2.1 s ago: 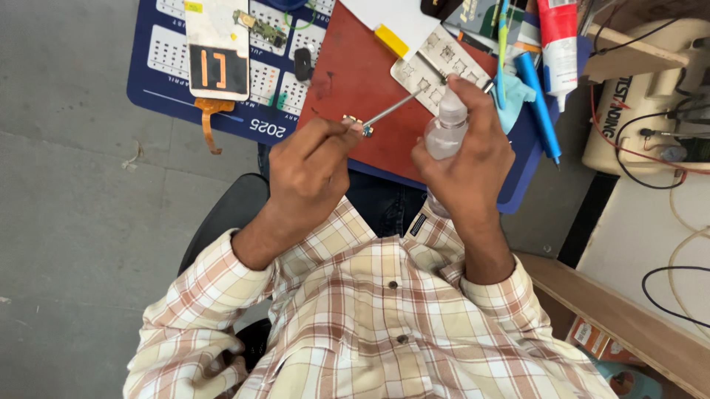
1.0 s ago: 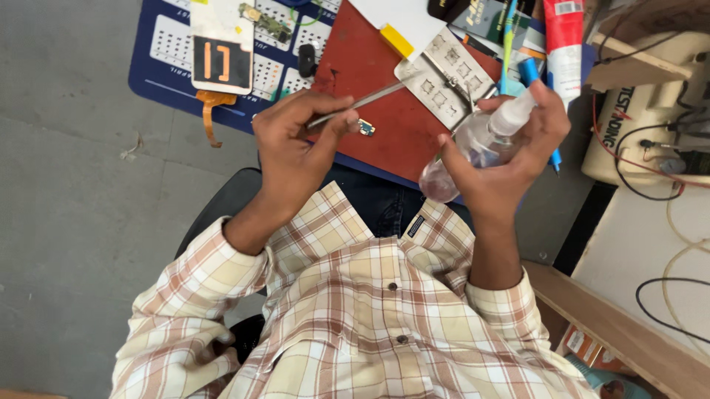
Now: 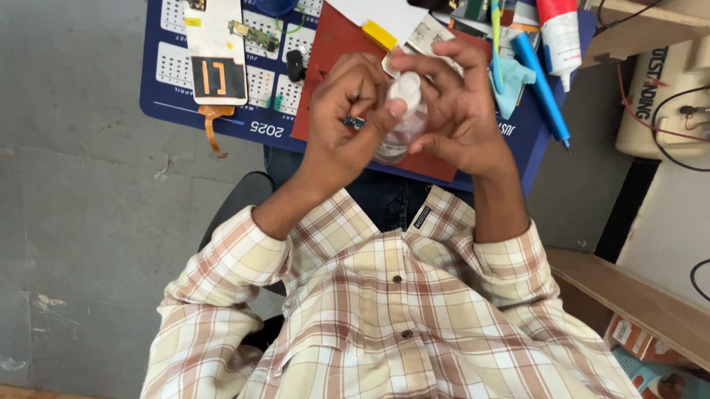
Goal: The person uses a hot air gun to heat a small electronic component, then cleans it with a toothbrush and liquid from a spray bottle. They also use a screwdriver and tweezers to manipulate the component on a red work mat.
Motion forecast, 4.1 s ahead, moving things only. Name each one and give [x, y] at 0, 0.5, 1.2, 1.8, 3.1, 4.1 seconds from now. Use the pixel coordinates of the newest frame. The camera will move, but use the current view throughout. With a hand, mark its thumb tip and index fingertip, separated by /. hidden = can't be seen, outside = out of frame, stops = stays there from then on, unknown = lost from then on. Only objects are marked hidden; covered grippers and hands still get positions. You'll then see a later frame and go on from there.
clear spray bottle: [399, 120] [433, 130] [447, 138] [446, 134] [577, 122] [574, 123]
metal tweezers: hidden hidden [471, 111] [473, 106] [314, 53] [441, 155]
left hand: [407, 103]/[361, 114] [464, 120]/[423, 116] [519, 135]/[464, 125] [522, 125]/[468, 118] [330, 49]/[353, 53] [358, 124]/[368, 97]
right hand: [408, 151]/[445, 49] [436, 154]/[532, 24] [463, 130]/[516, 39] [463, 148]/[519, 43] [531, 144]/[649, 102] [439, 146]/[426, 148]

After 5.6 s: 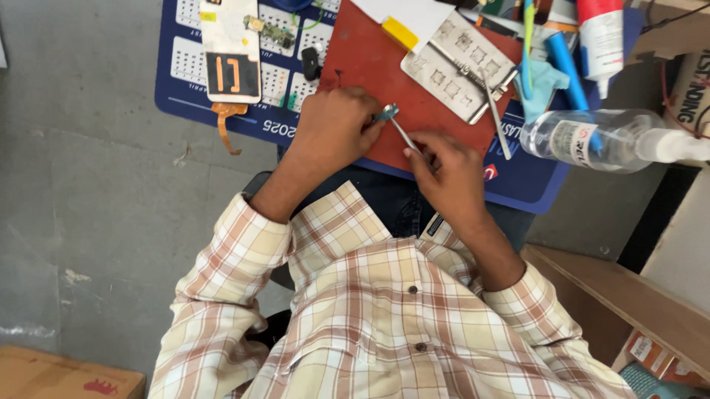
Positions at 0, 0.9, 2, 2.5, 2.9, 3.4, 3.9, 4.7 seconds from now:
metal tweezers: [408, 141] [468, 107] [499, 3] stops
left hand: [379, 126]/[374, 117] [381, 118]/[378, 106] [385, 121]/[389, 109] stops
right hand: [409, 149]/[413, 135] [460, 105]/[466, 94] [391, 193]/[428, 36] [359, 292]/[379, 233] [337, 248]/[357, 202] [333, 261]/[360, 210] [341, 239]/[367, 192] [347, 193]/[361, 157]

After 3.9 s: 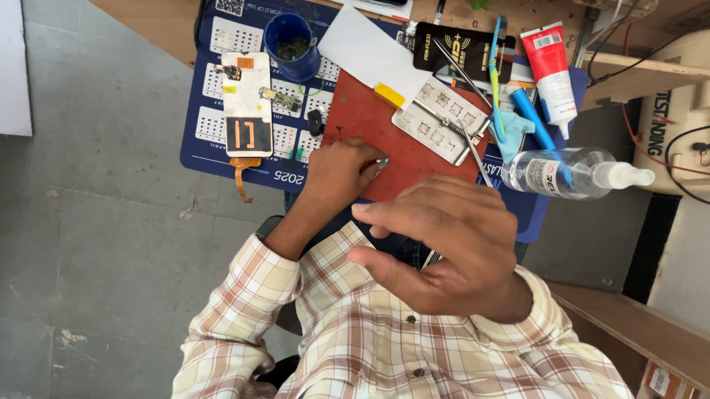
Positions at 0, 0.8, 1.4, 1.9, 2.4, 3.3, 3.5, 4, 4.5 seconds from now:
small blue circuit board: [382, 162] [377, 159] [372, 161] [367, 160] [363, 161] stops
left hand: [379, 165]/[382, 156] [377, 164]/[378, 157] [379, 164]/[379, 156] [371, 160]/[371, 156] stops
right hand: [347, 249]/[365, 207] [350, 215]/[359, 185] [318, 49]/[318, 39] [360, 28]/[366, 41] [351, 47]/[351, 53] [351, 55]/[355, 58] [352, 40]/[355, 44] [347, 47]/[354, 52] [340, 47]/[345, 50]

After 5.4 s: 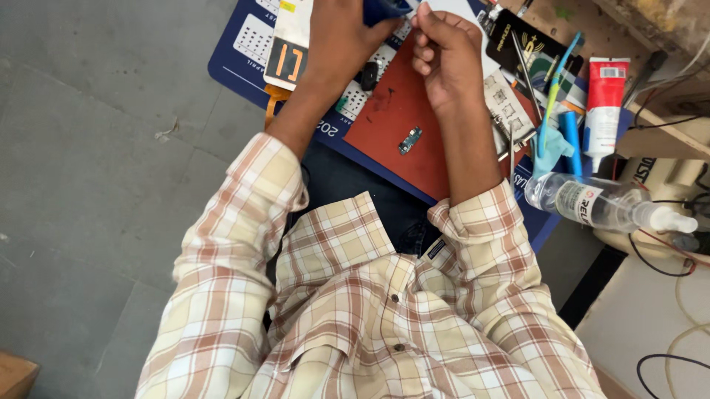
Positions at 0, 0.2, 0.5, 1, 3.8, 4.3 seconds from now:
flat metal spatula strip: [408, 13] [415, 17] [444, 44] [423, 42] [456, 170] [449, 168]
left hand: [394, 28]/outside [394, 21]/outside [396, 30]/outside [397, 43]/outside unknown
right hand: [424, 6]/[420, 26] [435, 31]/[434, 48] [455, 72]/[452, 74] [442, 68]/[440, 70] [479, 176]/[479, 178] [473, 177]/[474, 183]

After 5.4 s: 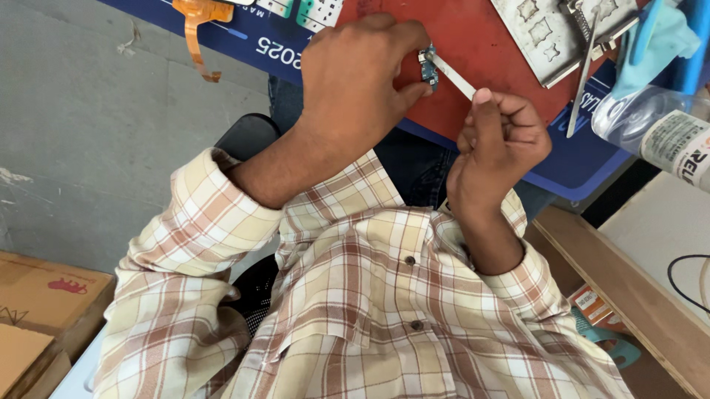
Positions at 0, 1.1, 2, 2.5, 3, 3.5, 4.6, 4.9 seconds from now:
flat metal spatula strip: [453, 75] [454, 73] outside outside [474, 39] [464, 59] [460, 69] [483, 10]
left hand: [426, 89]/[416, 47] [428, 87]/[419, 40] [421, 83]/[416, 34] [420, 86]/[408, 54] [419, 86]/[417, 47] [418, 89]/[421, 47] [414, 88]/[417, 41] [415, 76]/[426, 32]
right hand: [486, 94]/[484, 108] [488, 94]/[485, 107] outside outside [520, 41]/[523, 49] [498, 65]/[500, 66] [501, 65]/[500, 69] [531, 25]/[529, 25]

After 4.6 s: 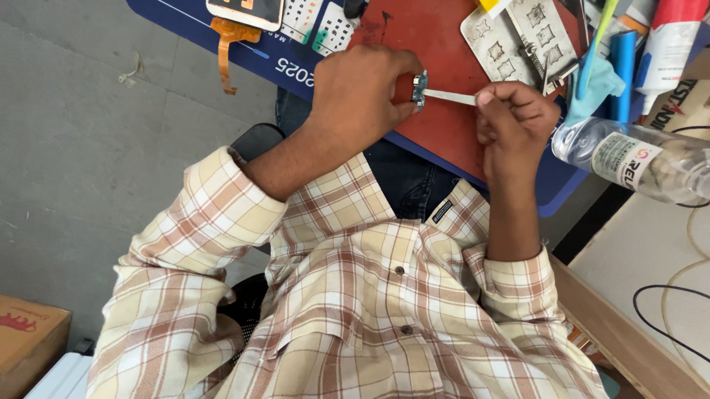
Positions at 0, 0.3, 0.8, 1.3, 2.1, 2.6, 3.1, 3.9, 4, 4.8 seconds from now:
flat metal spatula strip: [450, 96] [470, 47] outside outside hidden hidden hidden hidden hidden hidden
light blue cloth: [595, 86] [595, 86] [595, 86] [595, 86] [595, 86] [626, 35] [559, 46] [460, 63] [446, 61] [492, 75]
right hand: [484, 94]/[483, 97] [508, 60]/[506, 60] outside outside outside [610, 54]/[634, 7] [612, 72]/[628, 38] [423, 92]/[427, 59] [431, 89]/[446, 44] [513, 66]/[574, 31]

